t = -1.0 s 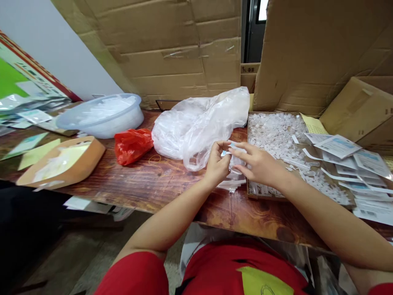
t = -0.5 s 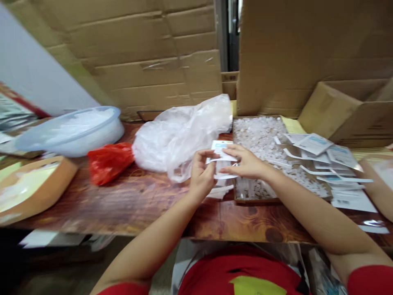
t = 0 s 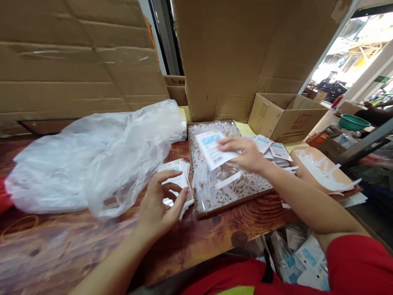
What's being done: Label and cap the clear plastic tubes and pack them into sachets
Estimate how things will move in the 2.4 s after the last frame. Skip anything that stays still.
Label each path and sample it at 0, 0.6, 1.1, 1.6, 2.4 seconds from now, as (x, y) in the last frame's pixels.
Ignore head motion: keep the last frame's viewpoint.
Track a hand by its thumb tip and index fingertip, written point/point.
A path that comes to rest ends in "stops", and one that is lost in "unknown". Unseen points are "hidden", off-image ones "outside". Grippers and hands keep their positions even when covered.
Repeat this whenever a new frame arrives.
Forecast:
white and blue printed sachet: (214, 149) (269, 144) (257, 145) stops
large translucent white plastic bag: (101, 160) (101, 160) (101, 160) (85, 161) (94, 148)
left hand: (186, 189)/(177, 176) (175, 182)/(177, 182) (171, 179)/(171, 176) (153, 170)/(146, 159) (117, 150)/(91, 141)
right hand: (221, 157)/(215, 152) (271, 154)/(268, 144) (268, 208)/(244, 189) (239, 184)/(222, 179) (233, 168)/(232, 163)

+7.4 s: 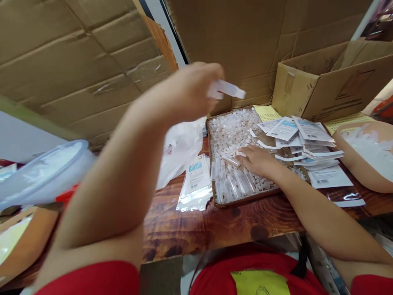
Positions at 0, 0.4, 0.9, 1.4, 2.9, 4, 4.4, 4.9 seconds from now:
clear plastic tube: (227, 88) (234, 140) (231, 143) (231, 133) (222, 132) (235, 145) (239, 146) (239, 147)
left hand: (218, 105)/(225, 94) (227, 141)/(234, 139) (230, 144)/(235, 139) (230, 138)/(233, 129) (227, 128)/(226, 140) (237, 145)/(234, 151) (240, 144)/(236, 152) (240, 144)/(235, 154)
right hand: (238, 156)/(237, 153) (253, 156)/(250, 157) (251, 157)/(250, 161) (248, 155)/(246, 157) (255, 148)/(254, 151) (242, 150)/(240, 148) (242, 148)/(243, 136) (243, 147)/(246, 149)

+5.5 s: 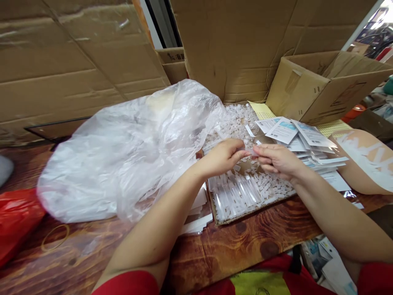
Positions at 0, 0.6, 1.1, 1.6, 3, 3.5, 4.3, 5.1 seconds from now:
clear plastic tube: (249, 152) (248, 131) hidden hidden hidden hidden hidden hidden
clear plastic tube: hidden hidden (225, 146) (246, 148) (250, 154) (229, 137) (249, 153) (247, 154)
left hand: (252, 150)/(241, 155) (226, 155)/(222, 147) (222, 154)/(219, 148) (250, 154)/(250, 151) (241, 156)/(246, 155) (232, 139)/(226, 139) (251, 157)/(249, 155) (251, 158)/(245, 155)
right hand: (249, 144)/(256, 154) (247, 147)/(244, 148) (254, 161)/(248, 164) (257, 150)/(261, 148) (254, 154)/(256, 156) (269, 177)/(266, 186) (262, 156)/(263, 150) (254, 153)/(257, 159)

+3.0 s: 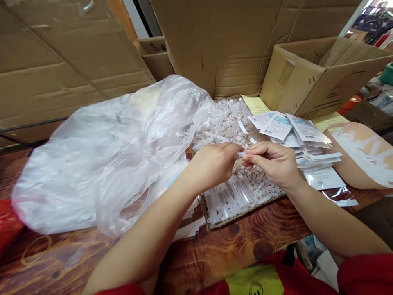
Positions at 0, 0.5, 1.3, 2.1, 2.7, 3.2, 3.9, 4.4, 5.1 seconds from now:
clear plastic tube: (241, 154) (218, 137) (239, 154) (237, 154) (238, 154) (223, 139) (236, 105) hidden hidden
clear plastic tube: hidden hidden hidden hidden hidden hidden hidden (217, 143) (227, 147)
left hand: (232, 157)/(238, 155) (221, 140)/(215, 139) (240, 159)/(239, 156) (241, 159)/(236, 156) (235, 158)/(233, 156) (221, 144)/(220, 142) (215, 155)/(220, 145) (217, 149)/(224, 142) (234, 152)/(227, 149)
right hand: (244, 156)/(246, 157) (263, 177)/(260, 185) (253, 157)/(254, 150) (245, 153)/(249, 159) (236, 150)/(244, 160) (216, 140)/(230, 139) (233, 116)/(235, 111) (243, 152)/(240, 155) (239, 146)/(242, 146)

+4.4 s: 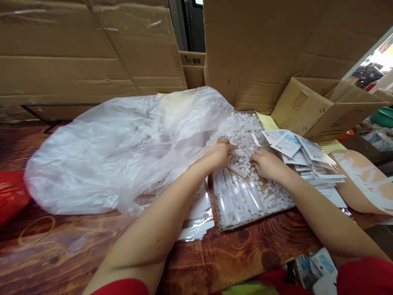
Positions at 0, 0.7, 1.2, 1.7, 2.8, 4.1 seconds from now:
clear plastic tube: (232, 150) (247, 154) (249, 156) (243, 152) (251, 151) (254, 157)
left hand: (233, 155)/(238, 150) (255, 159)/(245, 156) (259, 162)/(244, 158) (248, 155)/(239, 152) (253, 155)/(245, 154) (261, 160)/(250, 157)
right hand: (254, 162)/(251, 164) (259, 155)/(260, 155) (260, 158)/(261, 162) (256, 153)/(253, 149) (262, 155)/(262, 152) (263, 152)/(264, 161)

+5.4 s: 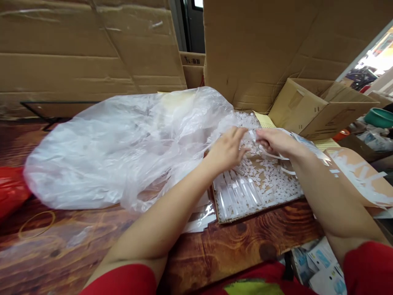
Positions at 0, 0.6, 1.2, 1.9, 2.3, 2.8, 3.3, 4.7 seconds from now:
clear plastic tube: hidden (232, 153) (250, 145) (256, 152) (249, 149) (227, 136) (251, 147) (255, 116)
left hand: (243, 149)/(246, 140) (232, 156)/(233, 156) (253, 145)/(240, 142) (262, 155)/(251, 157) (251, 147)/(244, 148) (234, 137)/(225, 141) (252, 146)/(240, 149) (227, 145)/(232, 136)
right hand: (251, 128)/(259, 139) (256, 155)/(253, 158) (265, 149)/(262, 149) (264, 154)/(262, 154) (252, 149)/(251, 152) (254, 153)/(250, 152) (256, 151)/(255, 149) (248, 115)/(255, 125)

